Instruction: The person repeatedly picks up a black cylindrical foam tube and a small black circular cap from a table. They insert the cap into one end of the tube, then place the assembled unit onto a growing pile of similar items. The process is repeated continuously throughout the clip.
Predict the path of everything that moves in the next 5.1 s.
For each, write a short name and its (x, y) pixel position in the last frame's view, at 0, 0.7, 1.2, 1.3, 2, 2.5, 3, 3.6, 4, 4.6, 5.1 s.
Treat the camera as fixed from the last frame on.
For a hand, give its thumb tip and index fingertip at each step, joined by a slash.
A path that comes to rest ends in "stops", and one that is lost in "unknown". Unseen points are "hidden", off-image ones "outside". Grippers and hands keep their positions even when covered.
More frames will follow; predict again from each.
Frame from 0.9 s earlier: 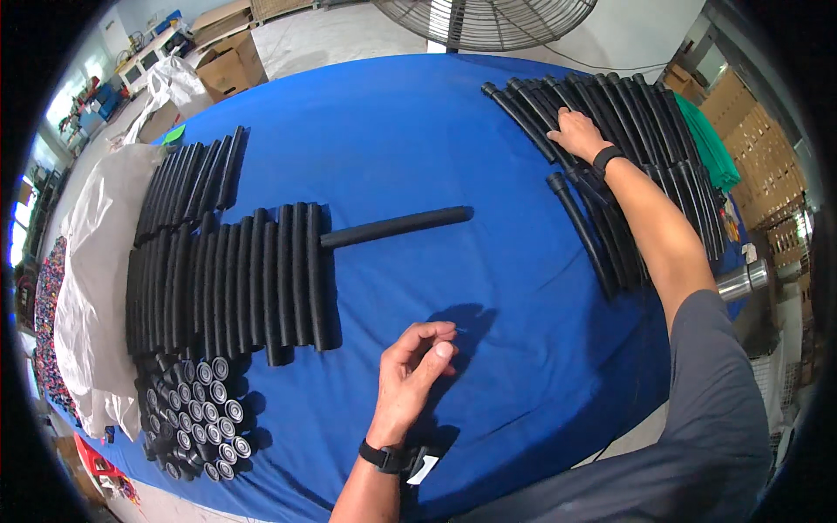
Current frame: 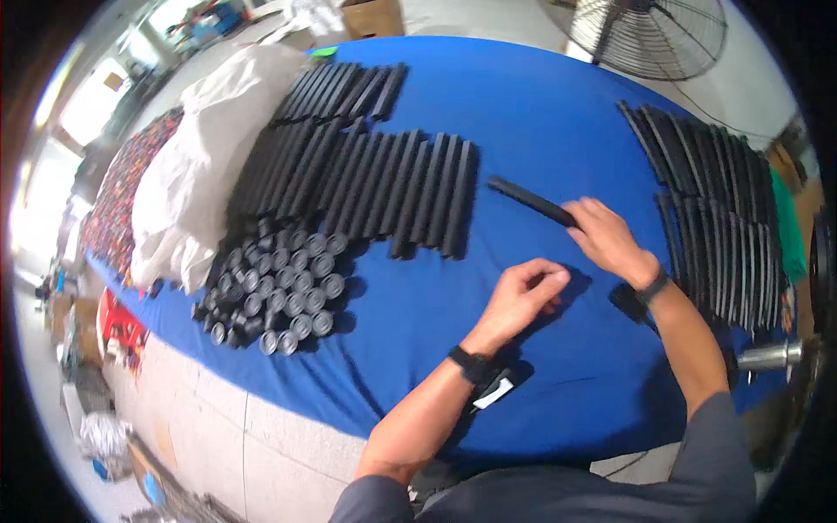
black cylindrical tube: (543, 205) (589, 268) (590, 271) (591, 272) (598, 344) (587, 348) (641, 305) (601, 325) (594, 335) (601, 308) (602, 325)
small black round cap: (333, 285) (350, 286) (363, 286) (430, 280) (548, 342) (541, 343) (549, 325) (550, 340) (547, 344) (546, 292) (525, 280)
left hand: (565, 276)/(567, 279) (349, 291)/(337, 281) (373, 290)/(368, 266) (436, 288)/(433, 259) (575, 346)/(601, 313) (567, 362)/(601, 330) (573, 303)/(589, 272) (584, 341)/(604, 311) (583, 348)/(606, 320) (528, 258)/(551, 272) (496, 241)/(532, 261)
right hand: (576, 230)/(569, 209) (596, 282)/(574, 278) (598, 282)/(578, 283) (599, 281)/(580, 285) (598, 377)/(604, 347) (598, 380)/(603, 352) (672, 301)/(655, 296) (610, 338)/(627, 310) (604, 363)/(611, 332) (608, 349)/(613, 338) (613, 353)/(603, 343)

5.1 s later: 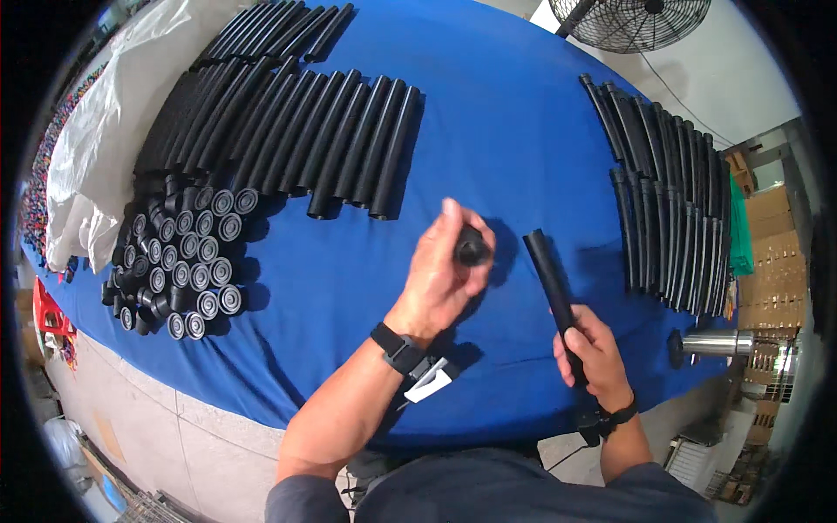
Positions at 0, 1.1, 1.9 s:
black cylindrical tube: (558, 303) (478, 306) (476, 315)
small black round cap: (471, 247) (444, 241) (431, 243)
left hand: (437, 200)/(478, 225) (423, 196)/(452, 228) (397, 193)/(445, 227)
right hand: (565, 331)/(552, 319) (496, 349)/(487, 313) (494, 373)/(497, 317)

